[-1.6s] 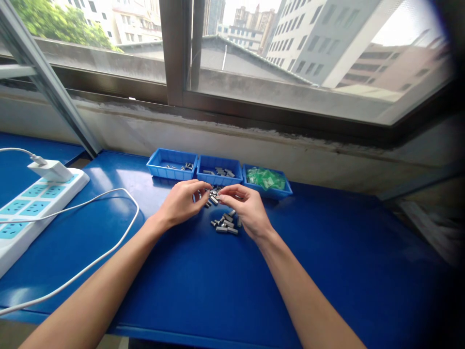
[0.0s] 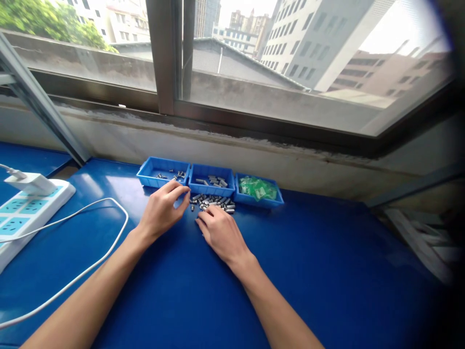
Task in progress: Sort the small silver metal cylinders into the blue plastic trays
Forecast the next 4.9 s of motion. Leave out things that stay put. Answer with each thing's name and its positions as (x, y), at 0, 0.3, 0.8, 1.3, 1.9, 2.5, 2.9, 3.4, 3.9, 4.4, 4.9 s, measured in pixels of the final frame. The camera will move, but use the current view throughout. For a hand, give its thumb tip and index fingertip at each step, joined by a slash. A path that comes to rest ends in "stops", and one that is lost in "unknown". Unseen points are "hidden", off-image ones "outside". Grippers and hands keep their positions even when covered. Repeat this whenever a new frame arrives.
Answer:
cluster of silver cylinders: (214, 240) (214, 240) (214, 240) (214, 240) (214, 240) (214, 240) (207, 225) (205, 215) stops
small silver cylinder: (197, 218) (200, 207) (214, 200) (207, 205) (169, 173) hidden hidden hidden hidden hidden hidden
small silver cylinder: hidden hidden hidden hidden hidden hidden hidden hidden hidden (204, 211) (169, 172)
left hand: (188, 194)/(192, 191) (188, 199)/(193, 195) (201, 205)/(205, 194) (208, 213)/(209, 208) (169, 174)/(168, 173) (202, 219)/(207, 211) (207, 233)/(209, 222) (200, 224)/(203, 220) (200, 218)/(200, 217) (205, 216)/(202, 207) (170, 175)/(169, 173)
right hand: (198, 220)/(199, 222) (202, 211)/(198, 209) (215, 196)/(215, 197) (208, 203)/(219, 200) (206, 209)/(205, 213) (225, 258)/(217, 220) (214, 231)/(210, 217) (210, 222)/(212, 222) (209, 218)/(209, 217) (211, 213)/(210, 214) (210, 215)/(209, 218)

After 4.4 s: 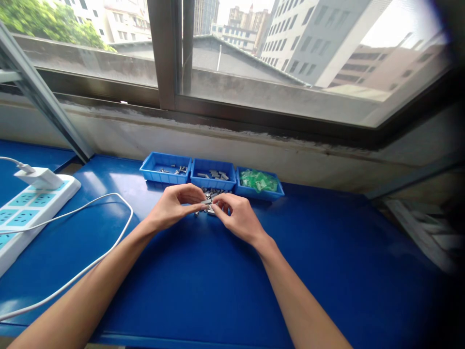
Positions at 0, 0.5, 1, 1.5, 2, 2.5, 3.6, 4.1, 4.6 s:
handful of silver cylinders: hidden hidden hidden hidden (177, 171) (178, 172) (199, 152) (214, 171) (224, 169)
small silver cylinder: (207, 203) (172, 166) (172, 169) hidden hidden hidden hidden hidden hidden
left hand: (208, 208)/(205, 199) (173, 169)/(172, 168) (173, 173)/(172, 170) (170, 168)/(172, 166) (164, 163)/(167, 162) (163, 169)/(168, 165) (163, 168)/(168, 163) (177, 178)/(183, 173) (180, 180)/(187, 177)
right hand: (214, 205)/(213, 206) (212, 207)/(211, 210) (213, 213)/(211, 211) (214, 211)/(212, 211) (188, 164)/(183, 166) (189, 176)/(171, 174) (190, 149)/(193, 144) (218, 156)/(205, 155) (215, 158)/(212, 165)

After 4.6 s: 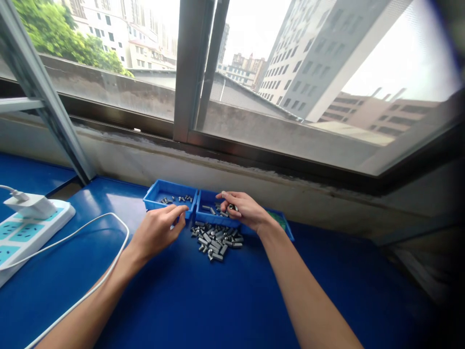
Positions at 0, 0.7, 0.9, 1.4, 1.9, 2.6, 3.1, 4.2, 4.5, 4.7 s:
small silver cylinder: hidden hidden hidden hidden hidden hidden hidden (210, 246) (205, 237) (179, 201)
left hand: (183, 215)/(190, 210) (186, 219)/(192, 214) (185, 219)/(192, 214) (177, 210)/(181, 206) (165, 214)/(165, 212) (173, 212)/(171, 205) (196, 224)/(199, 218) (203, 246)/(208, 238) (203, 235)/(204, 229) (177, 202)/(179, 197)
right hand: (221, 193)/(217, 199) (228, 199)/(219, 190) (230, 199)/(221, 189) (222, 206)/(215, 189) (215, 200)/(211, 197) (234, 222)/(232, 220) (220, 263)/(216, 260) (217, 247)/(214, 246) stops

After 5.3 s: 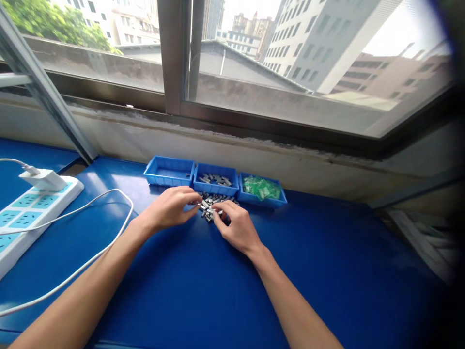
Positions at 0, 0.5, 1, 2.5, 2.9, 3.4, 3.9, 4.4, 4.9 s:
small silver cylinder: hidden hidden hidden hidden (206, 214) (221, 198) (219, 200) (182, 171) (169, 171)
left hand: (197, 205)/(201, 204) (201, 217)/(207, 216) (196, 211)/(203, 209) (179, 178)/(179, 178) (177, 180)/(179, 179) (198, 195)/(207, 189) (215, 206)/(218, 201) (183, 176)/(184, 173) (171, 173)/(172, 170)
right hand: (215, 213)/(211, 209) (217, 213)/(212, 210) (217, 213)/(211, 209) (207, 218)/(203, 215) (208, 216)/(203, 218) (223, 199)/(225, 197) (223, 199)/(224, 198) (217, 203)/(216, 205) (216, 221)/(211, 219)

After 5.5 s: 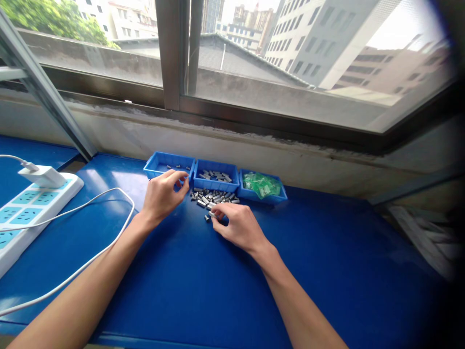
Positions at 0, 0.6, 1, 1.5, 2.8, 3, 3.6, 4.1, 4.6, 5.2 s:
small silver cylinder: (211, 213) (226, 188) (228, 176) hidden hidden hidden hidden hidden hidden hidden
left hand: (187, 180)/(189, 177) (204, 204)/(211, 203) (207, 217)/(213, 217) (209, 214)/(209, 215) (169, 166)/(169, 166) (172, 168)/(170, 171) (198, 205)/(201, 204) (200, 205)/(202, 204) (201, 203)/(202, 201) (207, 202)/(208, 200)
right hand: (216, 218)/(212, 216) (230, 189)/(231, 189) (228, 175)/(228, 177) (228, 196)/(226, 198) (218, 202)/(216, 206) (218, 202)/(217, 205) (218, 212)/(211, 211) (220, 213)/(210, 211) (221, 210)/(212, 206) (213, 207)/(211, 199)

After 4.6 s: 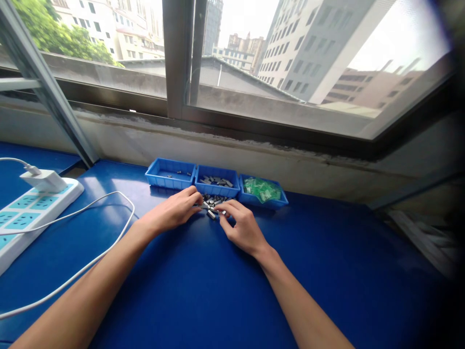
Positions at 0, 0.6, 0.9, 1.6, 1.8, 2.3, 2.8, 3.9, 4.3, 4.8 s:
small silver cylinder: hidden (212, 202) (216, 197) (220, 182) hidden hidden hidden hidden hidden hidden
small silver cylinder: hidden hidden hidden hidden hidden hidden (198, 195) (180, 174) hidden hidden
left hand: (202, 207)/(202, 206) (209, 206)/(209, 204) (207, 207)/(209, 200) (198, 205)/(199, 200) (200, 206)/(200, 197) (196, 201)/(198, 203) (202, 195)/(200, 197) (181, 178)/(181, 176) (197, 207)/(201, 208) (204, 199)/(205, 193)
right hand: (223, 214)/(213, 210) (215, 211)/(213, 203) (219, 199)/(217, 196) (223, 183)/(219, 181) (222, 198)/(217, 196) (222, 204)/(219, 202) (221, 206)/(217, 204) (218, 208)/(214, 207) stops

